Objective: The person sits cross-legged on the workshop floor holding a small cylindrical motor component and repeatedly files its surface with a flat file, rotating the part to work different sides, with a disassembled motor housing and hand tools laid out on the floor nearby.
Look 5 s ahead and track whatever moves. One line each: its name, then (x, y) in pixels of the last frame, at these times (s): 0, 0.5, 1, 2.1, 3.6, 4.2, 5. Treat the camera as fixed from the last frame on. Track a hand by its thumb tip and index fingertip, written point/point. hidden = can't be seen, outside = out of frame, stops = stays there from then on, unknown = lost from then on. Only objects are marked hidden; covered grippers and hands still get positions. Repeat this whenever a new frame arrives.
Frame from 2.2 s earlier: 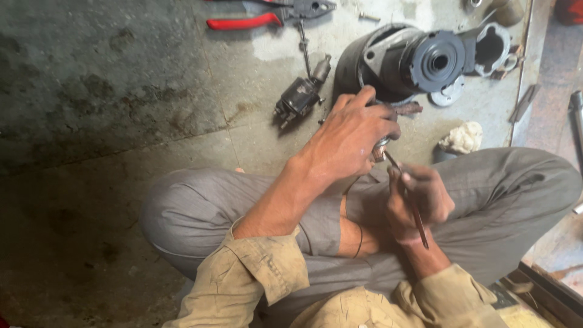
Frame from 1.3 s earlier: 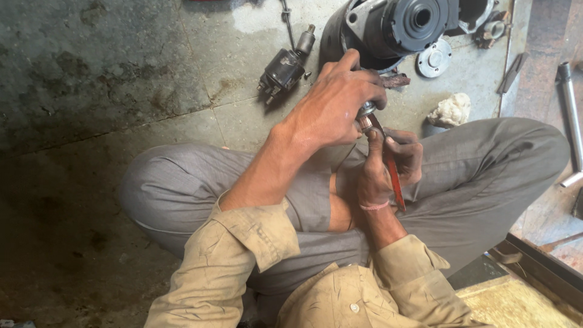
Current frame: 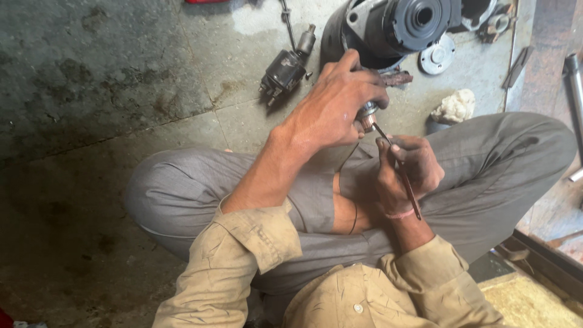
thin flat red file blade: (401, 169) (397, 162) (394, 165) (415, 158) (414, 167) (428, 164) (433, 145)
left hand: (363, 124)/(380, 104) (361, 126)/(379, 105) (360, 128)/(381, 103) (360, 131)/(382, 105) (361, 128)/(378, 103) (364, 127)/(381, 100) (359, 104)/(381, 89)
right hand: (380, 140)/(395, 152) (379, 130)/(394, 144) (378, 132)/(392, 146) (385, 131)/(403, 141) (385, 133)/(403, 148) (395, 136)/(414, 144) (397, 131)/(410, 128)

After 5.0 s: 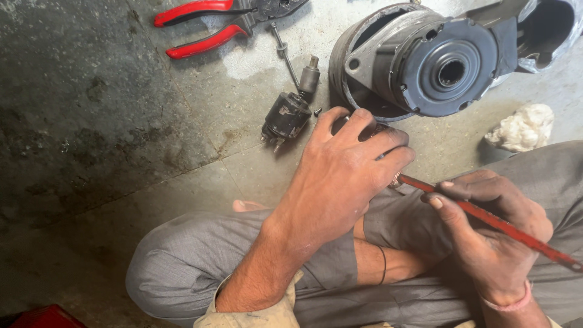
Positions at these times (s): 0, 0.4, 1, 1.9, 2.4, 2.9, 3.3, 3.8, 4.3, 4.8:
thin flat red file blade: (488, 219) (465, 237) (448, 243) (441, 245) (438, 237) (445, 244) (429, 228) (442, 241) (447, 249) (458, 243)
left hand: (376, 170)/(405, 152) (375, 177)/(405, 152) (373, 186)/(408, 155) (375, 190)/(411, 159) (368, 186)/(410, 158) (376, 192)/(412, 160) (375, 190)/(411, 160) (378, 192)/(412, 160) (376, 187)/(409, 160) (383, 190)/(410, 160)
right hand: (434, 192)/(452, 189) (432, 193)/(443, 198) (423, 204)/(432, 211) (422, 204)/(428, 210) (420, 197)/(432, 210) (415, 199)/(431, 212) (401, 192)/(423, 204) (411, 202)/(432, 216) (418, 205)/(433, 220) (419, 203)/(440, 216)

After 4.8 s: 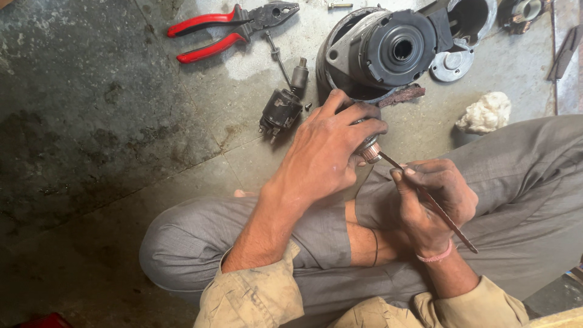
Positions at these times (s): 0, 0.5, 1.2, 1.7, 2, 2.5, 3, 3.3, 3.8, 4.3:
thin flat red file blade: (430, 200) (423, 201) (420, 204) (422, 205) (413, 199) (415, 193) (415, 201) (415, 196) (451, 186) (445, 187)
left hand: (364, 158)/(383, 128) (365, 157)/(383, 129) (370, 155)/(383, 128) (369, 156)/(385, 129) (360, 158)/(384, 131) (363, 160)/(384, 132) (363, 167)/(387, 133) (358, 162)/(384, 133) (353, 153)/(380, 132) (357, 149)/(386, 116)
right hand: (396, 170)/(414, 177) (390, 164)/(409, 175) (393, 172)/(406, 181) (395, 171)/(408, 180) (388, 167)/(402, 175) (386, 162)/(402, 172) (389, 172)/(406, 182) (389, 166)/(405, 177) (412, 163)/(426, 161) (403, 166)/(419, 165)

